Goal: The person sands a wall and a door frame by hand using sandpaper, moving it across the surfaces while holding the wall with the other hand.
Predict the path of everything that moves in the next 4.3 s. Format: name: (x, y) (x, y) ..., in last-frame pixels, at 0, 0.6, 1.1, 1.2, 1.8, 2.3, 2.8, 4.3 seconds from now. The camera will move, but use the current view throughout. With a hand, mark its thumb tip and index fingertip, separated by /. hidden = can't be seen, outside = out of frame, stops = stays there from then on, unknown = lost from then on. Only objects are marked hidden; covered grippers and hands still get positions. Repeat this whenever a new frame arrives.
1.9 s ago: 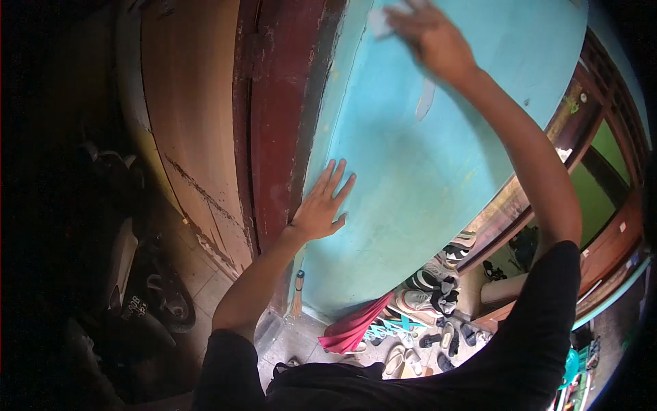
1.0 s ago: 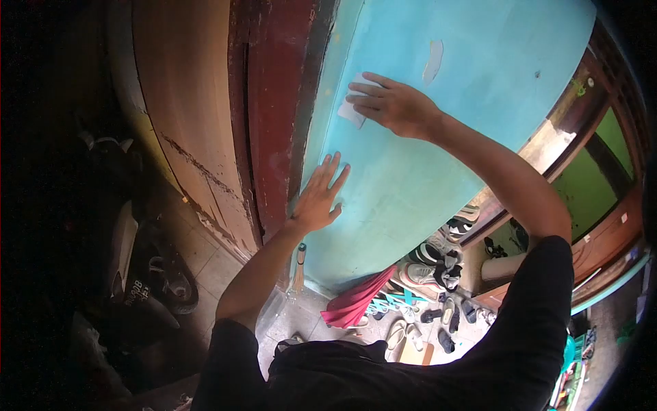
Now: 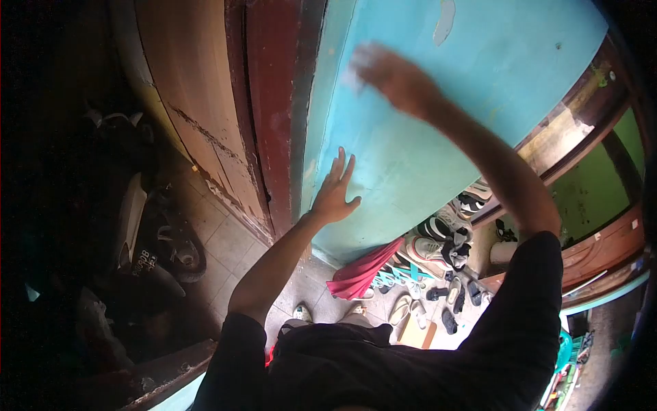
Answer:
pale gray sandpaper sheet: (355, 73) (414, 21) (439, 134) (465, 98) (508, 143) (528, 126) (552, 72) (522, 73)
left hand: (359, 199)/(350, 155) (361, 205)/(358, 165) (366, 206)/(360, 165) (378, 202)/(360, 165) (479, 187)/(480, 152) (467, 178)/(475, 158) stops
right hand: (376, 81)/(356, 69) (439, 36)/(423, 21) (461, 129)/(445, 111) (490, 119)/(476, 101) (511, 147)/(512, 137) (526, 133)/(535, 124) (541, 83)/(552, 79) (521, 84)/(527, 76)

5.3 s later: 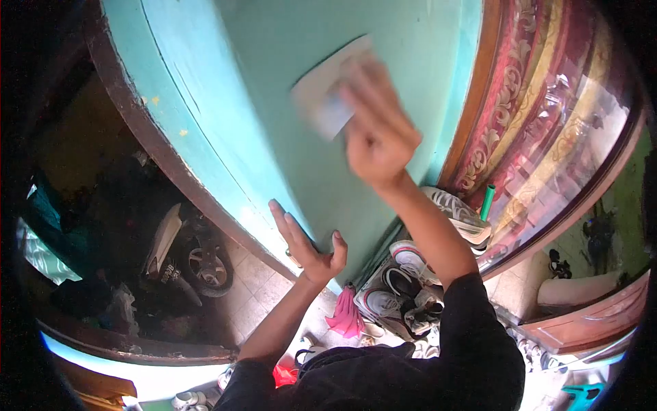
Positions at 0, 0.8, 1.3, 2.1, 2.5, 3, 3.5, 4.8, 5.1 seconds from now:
pale gray sandpaper sheet: (331, 88) (204, 100) (168, 51) (163, 82) (166, 73) (180, 88) (175, 71) (231, 147) (247, 164)
left hand: (334, 233)/(282, 212) (337, 270)/(325, 244) (255, 202)/(230, 162) (248, 199)/(236, 165) unknown
right hand: (333, 126)/(319, 108) (226, 83)/(208, 78) (179, 47)/(171, 42) (167, 76)/(165, 70) (168, 85)/(172, 72) (187, 99)/(182, 95) (189, 96)/(183, 86) (248, 168)/(233, 157) (264, 193)/(250, 182)

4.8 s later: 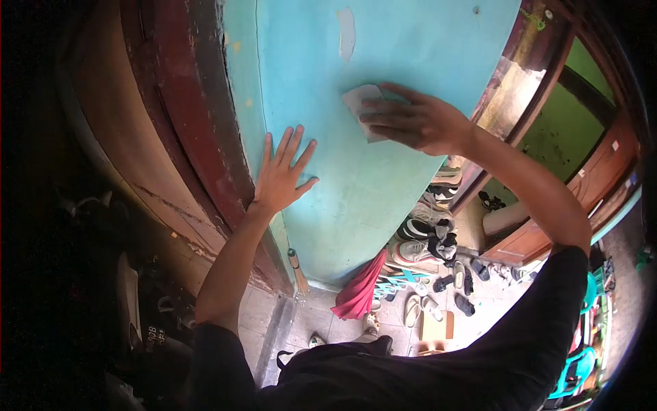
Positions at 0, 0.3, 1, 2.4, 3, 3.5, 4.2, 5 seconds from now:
pale gray sandpaper sheet: (368, 111) (370, 129) (407, 141) (452, 91) (453, 46) (464, 46) (460, 47) (462, 61)
left hand: (315, 178)/(314, 140) (315, 179)/(313, 141) (355, 185)/(332, 144) (406, 203)/(365, 184) (382, 219)/(343, 205) (394, 211)/(353, 198) (403, 204)/(365, 186) (406, 204)/(370, 183)
right hand: (400, 128)/(374, 120) (398, 150)/(376, 145) (426, 157)/(418, 152) (454, 108)/(454, 101) (448, 64)/(450, 54) (455, 61)/(458, 50) (458, 60)/(459, 49) (461, 83)/(459, 75)

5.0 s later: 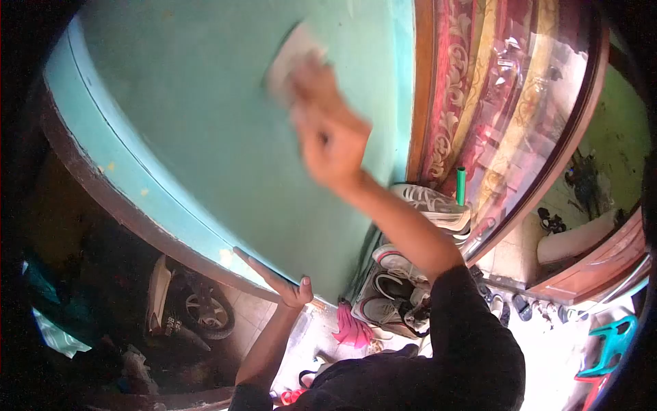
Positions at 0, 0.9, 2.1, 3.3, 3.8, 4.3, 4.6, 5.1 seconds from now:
pale gray sandpaper sheet: (296, 63) (307, 112) (311, 120) (138, 87) (91, 81) (123, 109) (118, 121) (123, 84)
left hand: (303, 282)/(248, 257) (303, 285)/(252, 264) (302, 282)/(253, 268) (242, 258)/(203, 215) (178, 203)/(156, 178) (191, 212)/(168, 188) stops
right hand: (310, 107)/(294, 96) (317, 142)/(301, 128) (316, 156)/(303, 139) (163, 115)/(137, 97) (114, 109)/(97, 116) (148, 142)/(129, 145) (147, 149)/(117, 149) (149, 110)/(122, 109)

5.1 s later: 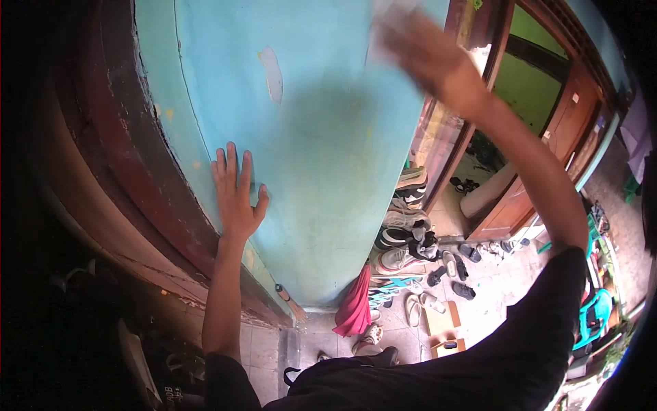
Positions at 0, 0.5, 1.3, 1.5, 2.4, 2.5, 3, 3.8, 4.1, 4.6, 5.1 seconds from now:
pale gray sandpaper sheet: (390, 31) (387, 38) (191, 13) (198, 35) (205, 104) (204, 99) (190, 48) (199, 64) (201, 66) (258, 81) (362, 27)
left hand: (260, 185)/(247, 152) (259, 185)/(246, 151) (274, 191)/(250, 154) (274, 191)/(251, 154) unknown
right hand: (412, 58)/(384, 42) (406, 66)/(380, 45) (217, 18)/(196, 13) (225, 49)/(197, 47) (223, 125)/(203, 118) (225, 117)/(205, 109) (216, 62)/(192, 53) (217, 102)/(202, 90) (213, 94)/(204, 83) (287, 109)/(261, 102) (383, 66)/(360, 49)

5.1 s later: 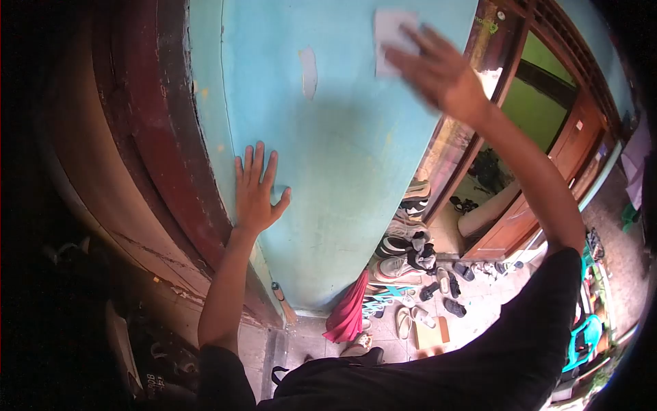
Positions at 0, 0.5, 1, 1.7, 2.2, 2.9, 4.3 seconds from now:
pale gray sandpaper sheet: (395, 42) (403, 20) (453, 15) (431, 65) (430, 103) (370, 131) (241, 129)
right hand: (409, 79)/(391, 61) (423, 46)/(402, 23) (467, 38)/(453, 19) (459, 91)/(433, 77) (449, 140)/(429, 123) (405, 153)/(386, 143) (274, 128)/(251, 122)

